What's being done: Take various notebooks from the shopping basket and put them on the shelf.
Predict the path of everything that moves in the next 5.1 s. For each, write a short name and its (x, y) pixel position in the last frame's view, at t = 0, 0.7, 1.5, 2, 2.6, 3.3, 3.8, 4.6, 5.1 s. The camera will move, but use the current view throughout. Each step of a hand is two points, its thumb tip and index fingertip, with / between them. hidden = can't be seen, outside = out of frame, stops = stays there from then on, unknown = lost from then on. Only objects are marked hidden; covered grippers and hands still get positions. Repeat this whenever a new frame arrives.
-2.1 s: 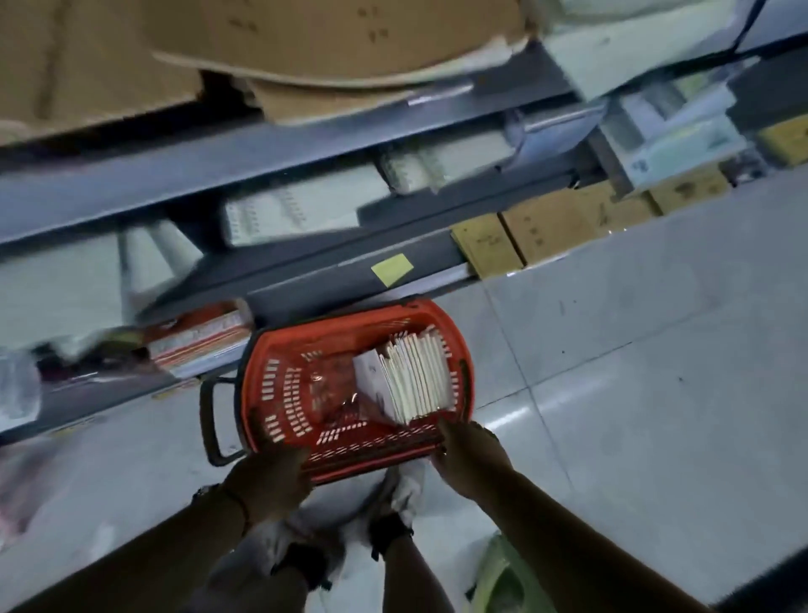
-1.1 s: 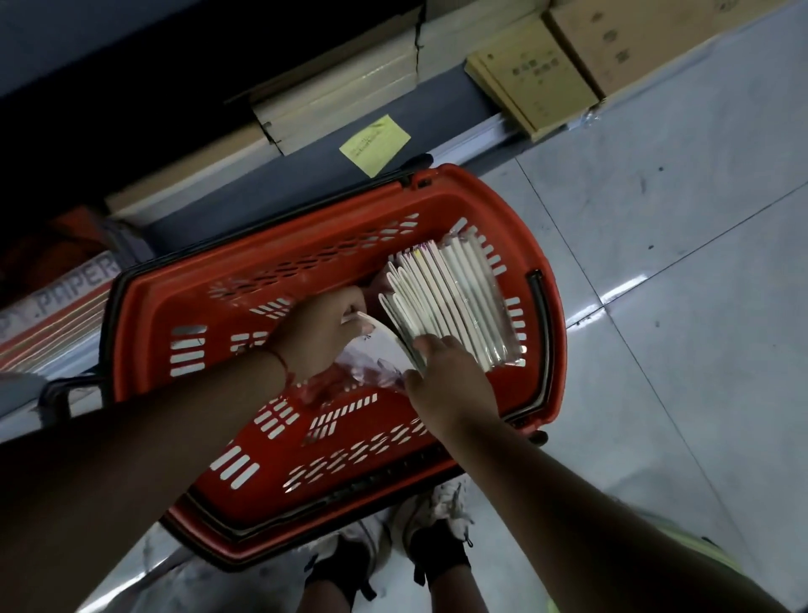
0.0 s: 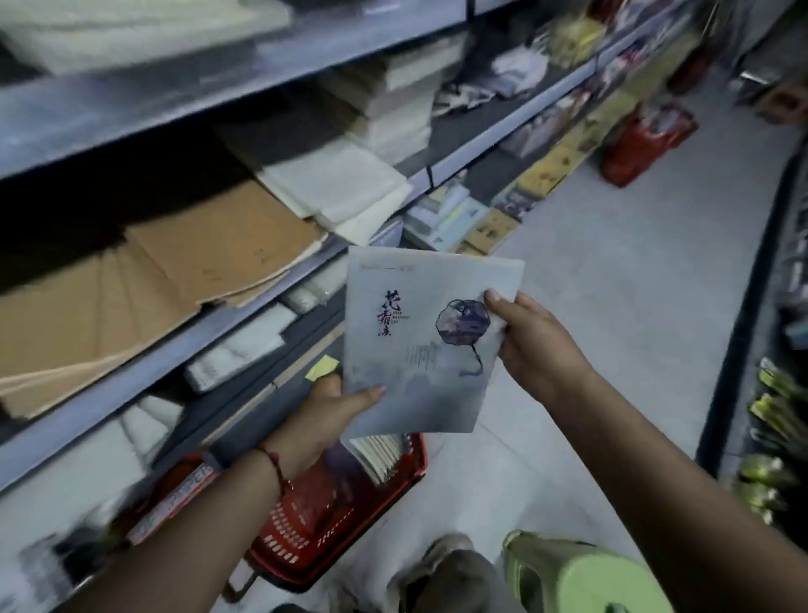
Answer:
pale blue notebook with fan illustration: (425, 339) (605, 131) outside outside outside outside outside stops
left hand: (382, 392)/(384, 381) (605, 174)/(558, 157) (771, 2)/outside outside outside outside (601, 16)/(578, 39) (431, 432)/(397, 448) (370, 471)/(347, 488)
right hand: (486, 298)/(471, 296) (678, 172)/(652, 153) outside outside outside outside outside (437, 337)/(439, 323) (363, 430)/(355, 433)

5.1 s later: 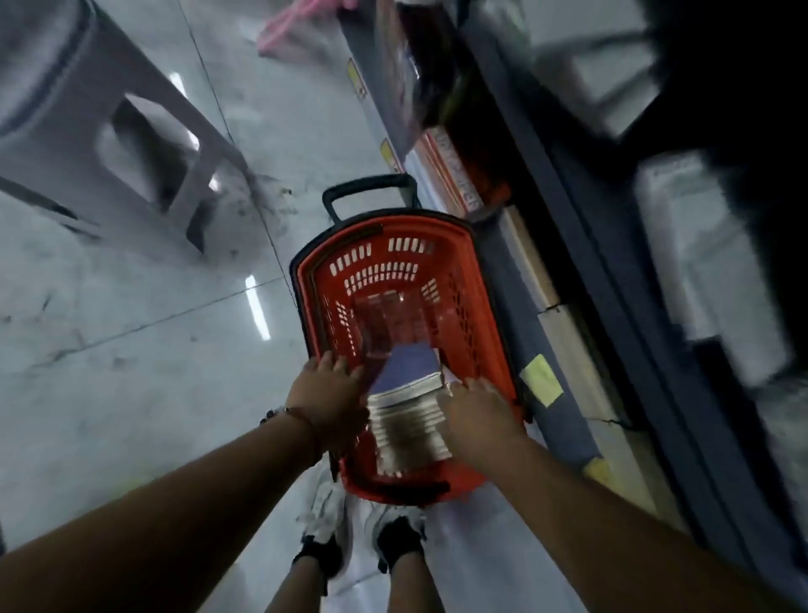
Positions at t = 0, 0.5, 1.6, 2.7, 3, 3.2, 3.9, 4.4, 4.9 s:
blue notebook with white emblem: (407, 367) (406, 366) (435, 371) hidden hidden hidden hidden hidden hidden
left hand: (374, 404)/(370, 359) (408, 389)/(396, 397) (392, 346)/(387, 340) unknown
right hand: (440, 419)/(440, 401) (433, 363)/(437, 361) (488, 371)/(475, 355) unknown

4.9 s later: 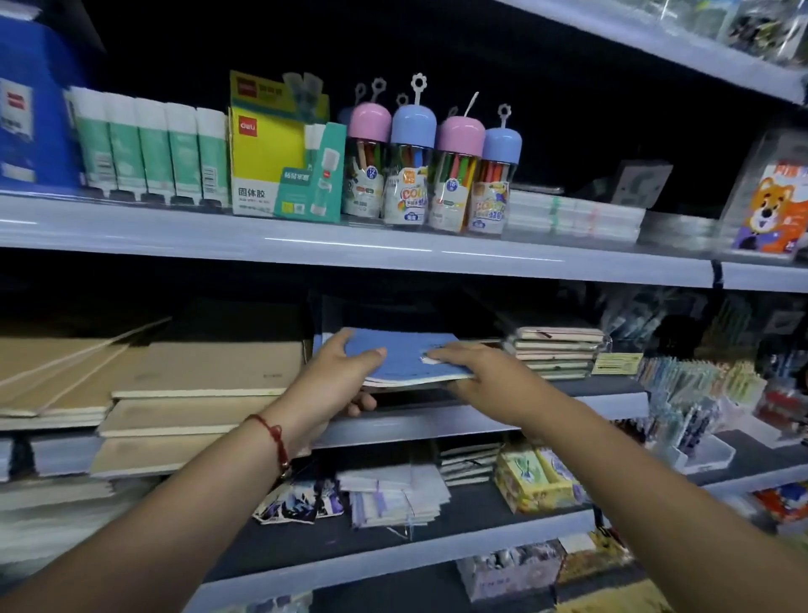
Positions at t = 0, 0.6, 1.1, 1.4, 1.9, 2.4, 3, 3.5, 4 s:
left hand: (384, 348)/(358, 325) (394, 390)/(379, 350) (346, 466)/(346, 478) outside outside outside outside outside outside
right hand: (447, 382)/(424, 349) (431, 397)/(419, 346) (394, 456)/(373, 451) outside outside outside outside outside outside

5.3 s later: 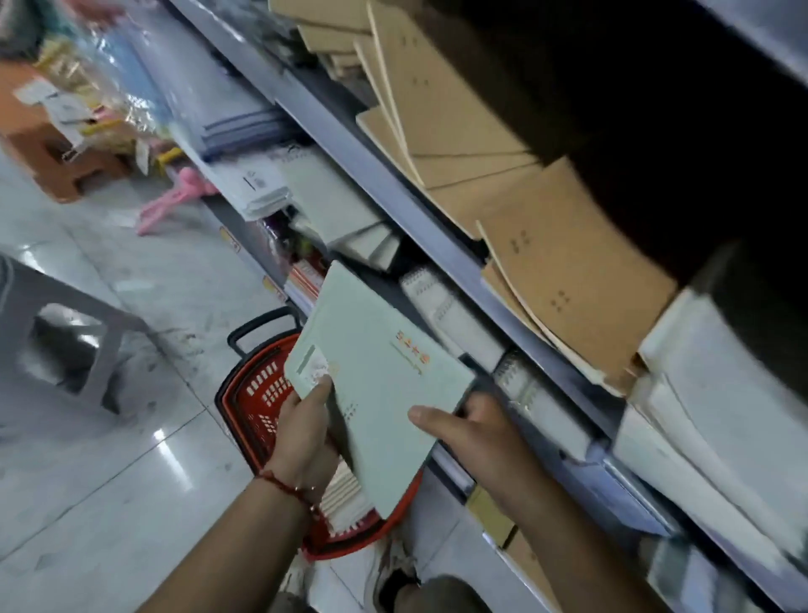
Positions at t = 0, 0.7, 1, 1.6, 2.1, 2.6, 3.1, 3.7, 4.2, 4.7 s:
mint green notebook: (376, 386) outside hidden hidden hidden hidden hidden hidden hidden hidden
left hand: (335, 379)/(342, 374) outside/(706, 387) outside unknown

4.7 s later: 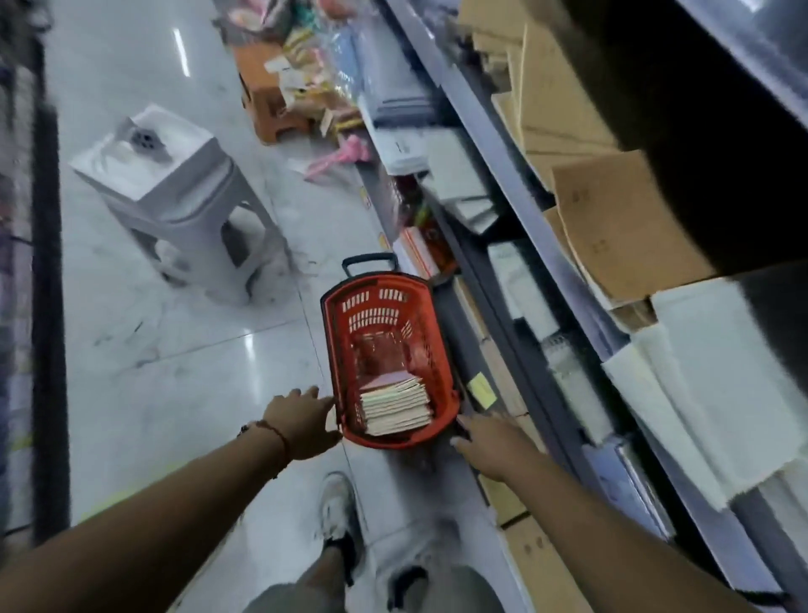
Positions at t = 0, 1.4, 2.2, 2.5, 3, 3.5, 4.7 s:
lavender notebook with white emblem: (386, 379) (386, 368) (414, 346) (446, 385) outside hidden hidden
left hand: (346, 431)/(339, 394) (385, 391)/(380, 376) (414, 371)/(409, 343) (411, 322)/(405, 260) (626, 409)/(581, 413) unknown
right hand: (452, 437)/(455, 416) (400, 369)/(400, 372) (441, 357)/(437, 350) (493, 364)/(478, 356) outside unknown

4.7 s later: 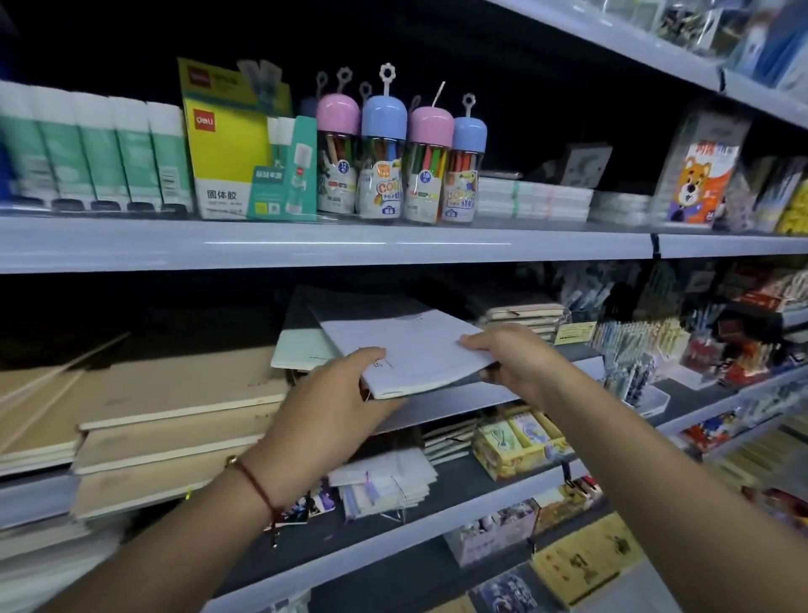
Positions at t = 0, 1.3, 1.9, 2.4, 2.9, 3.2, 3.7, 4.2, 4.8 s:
left hand: (406, 389)/(386, 337) outside unknown
right hand: (456, 341)/(461, 340) outside outside outside outside outside outside outside unknown

